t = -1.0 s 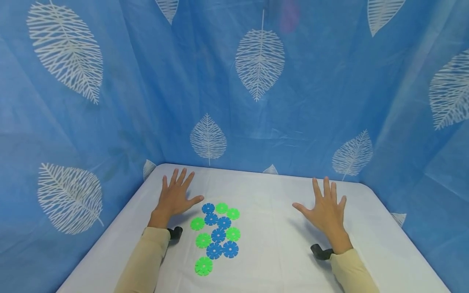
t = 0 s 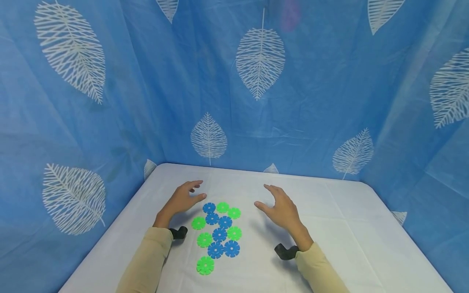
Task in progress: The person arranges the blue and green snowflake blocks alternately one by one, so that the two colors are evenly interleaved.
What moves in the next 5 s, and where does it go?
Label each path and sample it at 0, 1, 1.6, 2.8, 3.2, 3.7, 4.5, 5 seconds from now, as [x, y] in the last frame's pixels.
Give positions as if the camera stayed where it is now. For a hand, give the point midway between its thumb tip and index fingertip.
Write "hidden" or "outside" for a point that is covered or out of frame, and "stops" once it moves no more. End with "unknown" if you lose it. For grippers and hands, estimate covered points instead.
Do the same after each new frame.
blue snowflake block: [209, 208] [209, 208] [209, 208] [210, 207] [209, 208] [209, 206] [208, 204] [202, 194]
left hand: [205, 189] [211, 203] [210, 207] [211, 208] [210, 208] [210, 208] [209, 206] [203, 196]
right hand: [261, 195] [237, 224] [237, 232] stops

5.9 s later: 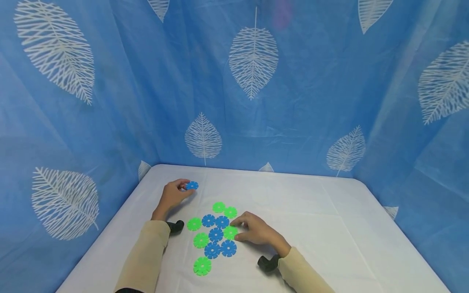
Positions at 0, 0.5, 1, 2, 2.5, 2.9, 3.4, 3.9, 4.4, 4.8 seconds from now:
green snowflake block: [230, 233] [230, 233] [230, 233] [231, 232] [230, 232] [231, 231] [231, 231] [232, 227] [228, 206] [227, 189]
right hand: [234, 233] [234, 233] [233, 233] [233, 233] [234, 233] [233, 233] [234, 232] [236, 227] [232, 206] [229, 191]

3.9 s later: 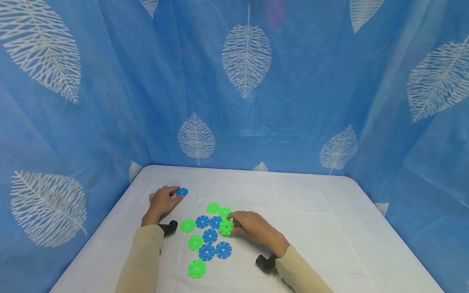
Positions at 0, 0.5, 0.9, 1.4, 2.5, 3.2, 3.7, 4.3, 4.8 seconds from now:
green snowflake block: [226, 227] [222, 206] [221, 189] [209, 185] [197, 194] stops
right hand: [231, 227] [226, 206] [223, 190] [212, 186] [199, 195] [199, 195] [204, 192] [216, 185] [222, 185]

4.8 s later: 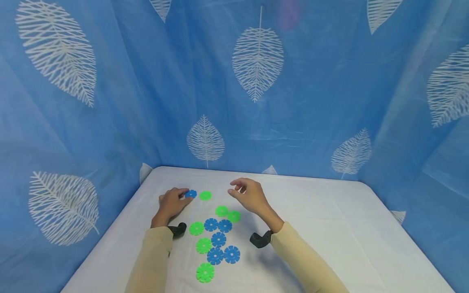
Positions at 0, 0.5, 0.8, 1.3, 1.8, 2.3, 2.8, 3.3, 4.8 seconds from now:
right hand: [230, 189] [243, 198] [247, 205] [247, 218] [244, 233] [239, 243] [237, 251] [236, 255] [235, 257]

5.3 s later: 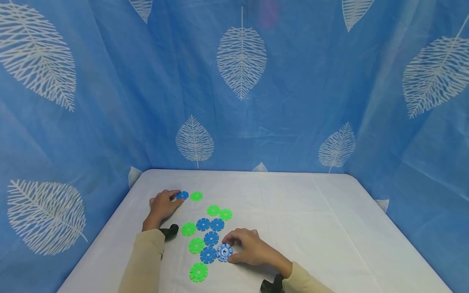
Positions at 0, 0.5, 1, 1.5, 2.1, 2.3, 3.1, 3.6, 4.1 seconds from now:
blue snowflake block: [224, 252] [226, 253] [226, 254] [226, 253] [226, 243] [226, 239] [222, 214] [223, 198] [218, 188]
right hand: [226, 254] [228, 255] [228, 256] [228, 256] [228, 246] [228, 242] [224, 217] [225, 201] [220, 189]

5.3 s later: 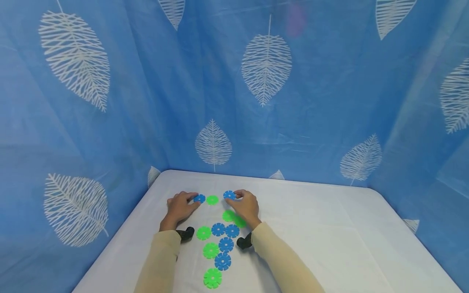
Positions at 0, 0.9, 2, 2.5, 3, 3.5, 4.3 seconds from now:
right hand: [231, 197] [227, 201] [228, 203] [230, 199] [234, 192] [243, 186] [252, 194]

